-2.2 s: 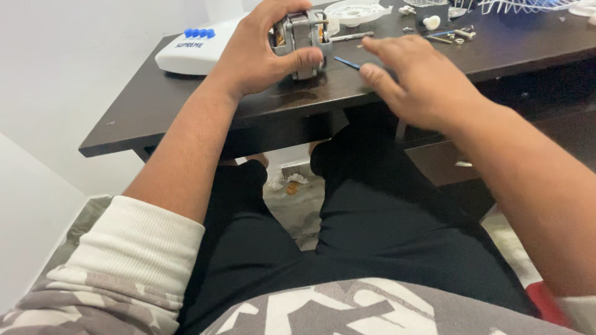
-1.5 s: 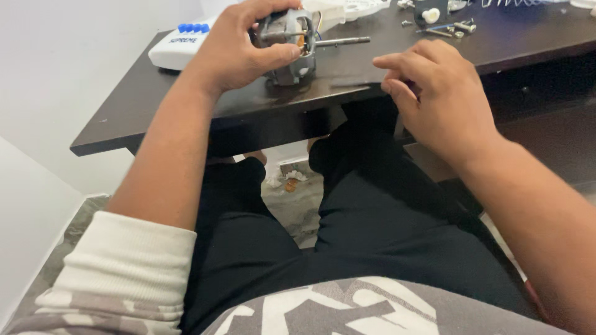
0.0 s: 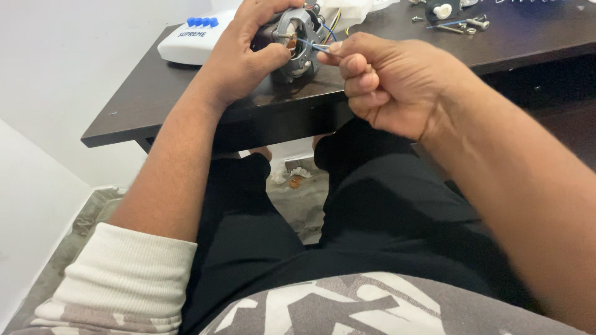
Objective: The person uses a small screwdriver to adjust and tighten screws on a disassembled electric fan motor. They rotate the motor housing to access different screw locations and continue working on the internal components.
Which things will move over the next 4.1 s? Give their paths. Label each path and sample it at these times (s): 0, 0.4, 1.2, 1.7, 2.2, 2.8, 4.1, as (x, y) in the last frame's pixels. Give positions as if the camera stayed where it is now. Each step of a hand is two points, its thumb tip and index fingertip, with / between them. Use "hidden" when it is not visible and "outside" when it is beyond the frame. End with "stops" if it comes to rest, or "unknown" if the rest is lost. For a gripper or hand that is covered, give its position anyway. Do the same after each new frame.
small blue screwdriver: (322, 48) (324, 36) (328, 21) (327, 21) (326, 20) (328, 22) (324, 17)
left hand: (283, 57)/(296, 4) (286, 57)/(297, 3) (303, 33)/(303, 25) (303, 32)/(305, 26) (304, 27)/(304, 16) (304, 30)/(303, 21) (306, 32)/(303, 25)
right hand: (336, 45)/(324, 54) (338, 42)/(344, 35) (338, 13)/(338, 31) (345, 34)/(351, 30) (329, 8)/(329, 37) (336, 15)/(336, 54) (344, 16)/(353, 33)

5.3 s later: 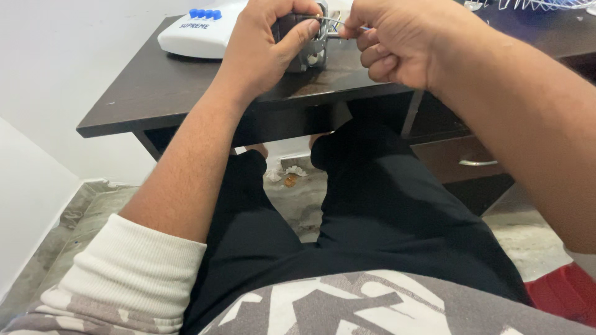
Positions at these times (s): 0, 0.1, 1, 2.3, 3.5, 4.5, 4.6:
small blue screwdriver: (343, 22) (334, 17) (335, 13) (341, 17) (352, 7) (329, 17) (327, 16)
left hand: (315, 27)/(313, 19) (316, 26)/(314, 18) (313, 25)/outside (311, 26)/(312, 14) stops
right hand: (347, 23)/(345, 33) (345, 21)/(343, 32) (351, 16)/(346, 38) (346, 9)/(347, 37) (331, 9)/(338, 8) (340, 14)/(340, 35) (336, 17)/(344, 32)

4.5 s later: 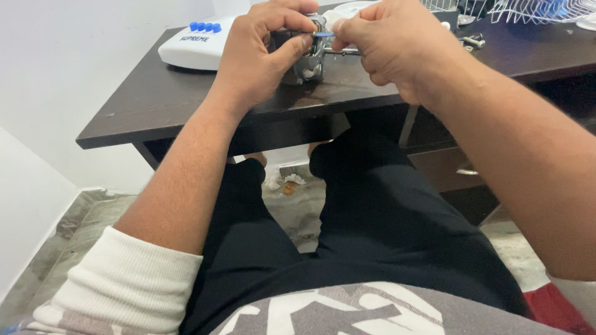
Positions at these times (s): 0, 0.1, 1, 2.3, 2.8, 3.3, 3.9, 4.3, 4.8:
small blue screwdriver: (328, 34) (326, 34) (336, 33) (363, 71) stops
left hand: (307, 41)/(312, 36) (308, 42)/(313, 35) (311, 40)/(315, 30) (311, 55)/(294, 3) (320, 59)/(295, 8) (320, 60)/(297, 8) (321, 60)/(300, 14) stops
right hand: (338, 32)/(338, 51) (334, 35)/(342, 49) (349, 17)/(342, 51) (380, 13)/(383, 21) (318, 23)/(323, 47) (313, 32)/(320, 38) (325, 20)/(326, 43) (319, 21)/(319, 42) (327, 20)/(327, 46)

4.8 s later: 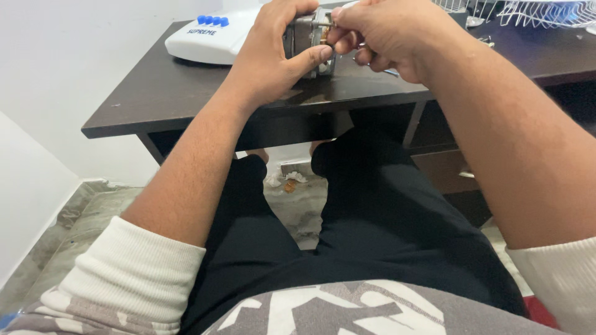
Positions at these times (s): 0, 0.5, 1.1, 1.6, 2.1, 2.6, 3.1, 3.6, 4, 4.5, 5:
right hand: (339, 15)/(338, 42) (328, 27)/(333, 31) (331, 31)/(338, 27) (329, 28)/(340, 22) (333, 24)/(336, 38) (329, 18)/(337, 34) (327, 11)/(333, 37) (331, 22)/(339, 37) (329, 10)/(333, 41) outside/(342, 38) (327, 9)/(332, 37)

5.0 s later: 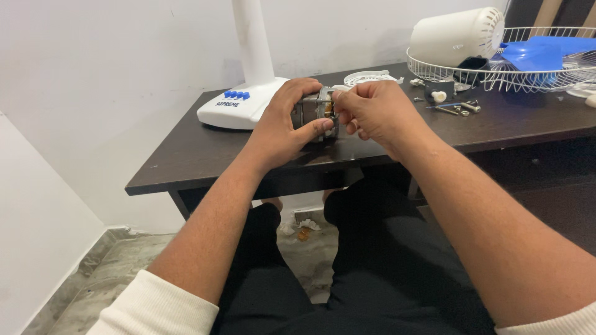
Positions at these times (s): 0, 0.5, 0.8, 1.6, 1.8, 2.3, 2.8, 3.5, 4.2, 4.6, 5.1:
right hand: (333, 94)/(338, 113) (336, 97)/(340, 111) (342, 94)/(340, 119) (341, 95)/(343, 116) (341, 96)/(343, 120) (337, 98)/(339, 117) (337, 99)/(336, 117) (342, 98)/(342, 115) (335, 106)/(335, 109) (334, 101)/(338, 112) (331, 102)/(332, 113)

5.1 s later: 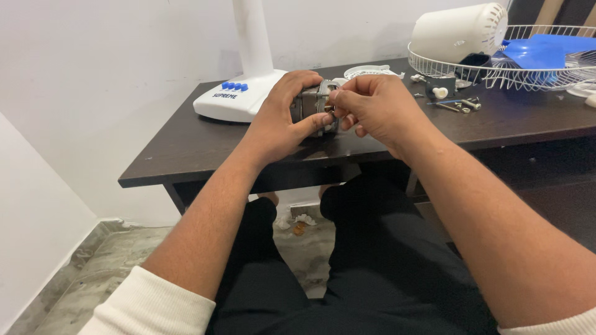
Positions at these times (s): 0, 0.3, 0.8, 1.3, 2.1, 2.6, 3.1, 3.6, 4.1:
right hand: (331, 95)/(332, 106) (336, 88)/(336, 102) (334, 99)/(338, 95) (333, 98)/(338, 94) (329, 96)/(336, 87) (327, 93)/(341, 94) (327, 98)/(336, 91) (328, 100)/(339, 91) (326, 99)/(342, 94)

